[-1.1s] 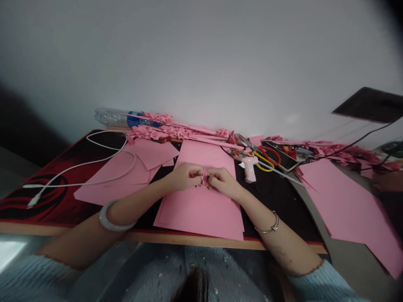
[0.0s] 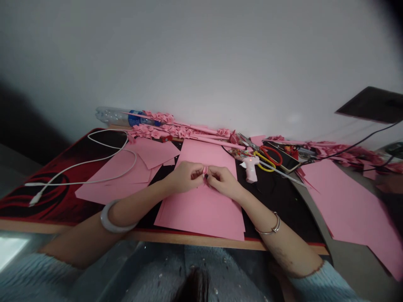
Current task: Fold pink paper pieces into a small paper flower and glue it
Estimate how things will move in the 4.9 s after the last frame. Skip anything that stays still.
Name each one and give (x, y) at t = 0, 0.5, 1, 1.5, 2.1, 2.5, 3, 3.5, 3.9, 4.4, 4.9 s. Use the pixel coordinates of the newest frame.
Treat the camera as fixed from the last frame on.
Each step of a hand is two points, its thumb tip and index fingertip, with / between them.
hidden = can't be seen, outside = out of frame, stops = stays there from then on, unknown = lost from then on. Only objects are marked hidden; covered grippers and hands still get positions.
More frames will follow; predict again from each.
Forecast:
small pink folded paper flower: (205, 172) (205, 172) (206, 174) (206, 175) (207, 170) (206, 171) (207, 173) (206, 180) (206, 181) (206, 181) (204, 177)
left hand: (201, 177)/(200, 181) (202, 171)/(202, 177) (207, 172)/(204, 180) (207, 172)/(207, 178) (208, 170)/(206, 176) (206, 170)/(204, 175) (207, 174)/(205, 179) (211, 185)/(205, 188) (210, 185)/(206, 190) (209, 180)/(205, 187) (208, 167)/(204, 180)
right hand: (208, 178)/(210, 183) (209, 172)/(210, 179) (210, 175)/(209, 180) (211, 173)/(211, 177) (207, 169)/(210, 177) (208, 171)/(210, 177) (207, 177)/(209, 182) (205, 185)/(204, 191) (206, 186)/(202, 192) (206, 184)/(201, 190) (205, 177)/(202, 185)

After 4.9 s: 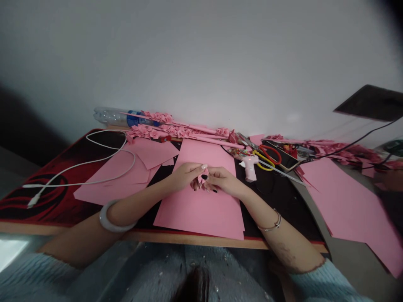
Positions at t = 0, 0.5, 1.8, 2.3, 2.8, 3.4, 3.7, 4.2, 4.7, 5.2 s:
left hand: (207, 167)/(204, 180) (207, 167)/(200, 178) (205, 164)/(199, 176) (202, 160)/(199, 178) (201, 168)/(201, 176) (206, 168)/(201, 176) (206, 168)/(203, 174) (204, 166)/(202, 173) (203, 169)/(201, 172) (206, 170)/(201, 173)
right hand: (204, 177)/(201, 185) (204, 174)/(205, 182) (208, 171)/(208, 178) (211, 171)/(212, 177) (211, 171)/(212, 178) (209, 173)/(210, 179) (209, 171)/(210, 178) (209, 169)/(213, 177) (211, 171)/(213, 177) (211, 173)/(209, 178)

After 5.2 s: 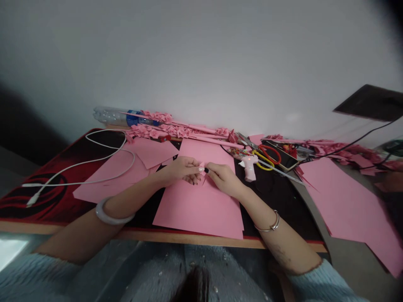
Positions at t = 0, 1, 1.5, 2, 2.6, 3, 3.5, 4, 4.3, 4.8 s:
left hand: (206, 169)/(200, 172) (198, 164)/(199, 169) (201, 165)/(202, 166) (202, 167)/(203, 160) (202, 171)/(204, 170) (206, 174)/(204, 170) (205, 170)/(204, 163) (207, 174)/(203, 167) (208, 174)/(203, 169) (206, 176)/(204, 171)
right hand: (210, 172)/(209, 177) (209, 165)/(212, 175) (208, 164)/(212, 173) (208, 168)/(212, 176) (208, 170)/(211, 177) (207, 171)/(210, 177) (209, 168)/(207, 167) (209, 166)/(210, 166) (208, 163)/(214, 170) (208, 167)/(215, 172)

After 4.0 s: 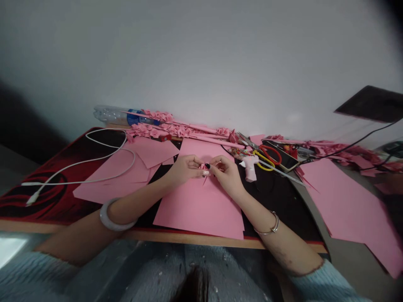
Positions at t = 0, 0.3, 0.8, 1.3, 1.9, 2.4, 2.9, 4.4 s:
right hand: (210, 166)/(211, 166) (209, 163)/(215, 170) (209, 167)/(216, 172) (209, 170)/(216, 173) (212, 164)/(215, 169) (208, 166)/(212, 169) (209, 167)/(215, 172) (208, 174)/(213, 175)

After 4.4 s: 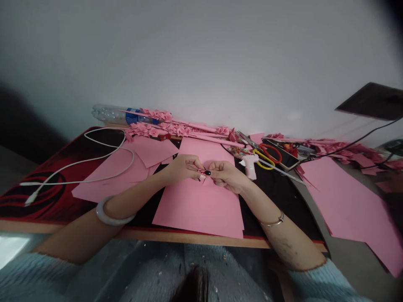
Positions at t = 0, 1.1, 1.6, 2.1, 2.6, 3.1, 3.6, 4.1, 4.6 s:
left hand: (204, 177)/(202, 171) (207, 174)/(203, 166) (206, 175)/(201, 171) (206, 177)/(204, 173) (204, 177)/(203, 173) (203, 176)/(204, 173) (203, 174)/(204, 172) (206, 174)/(205, 170) (206, 167)/(204, 164)
right hand: (207, 173)/(213, 174) (207, 167)/(211, 166) (206, 167)/(213, 171) (206, 170)/(214, 172) (206, 172)/(213, 175) (206, 173)/(212, 175) (206, 172)/(212, 175) (211, 163)/(217, 170) (213, 159)/(220, 167)

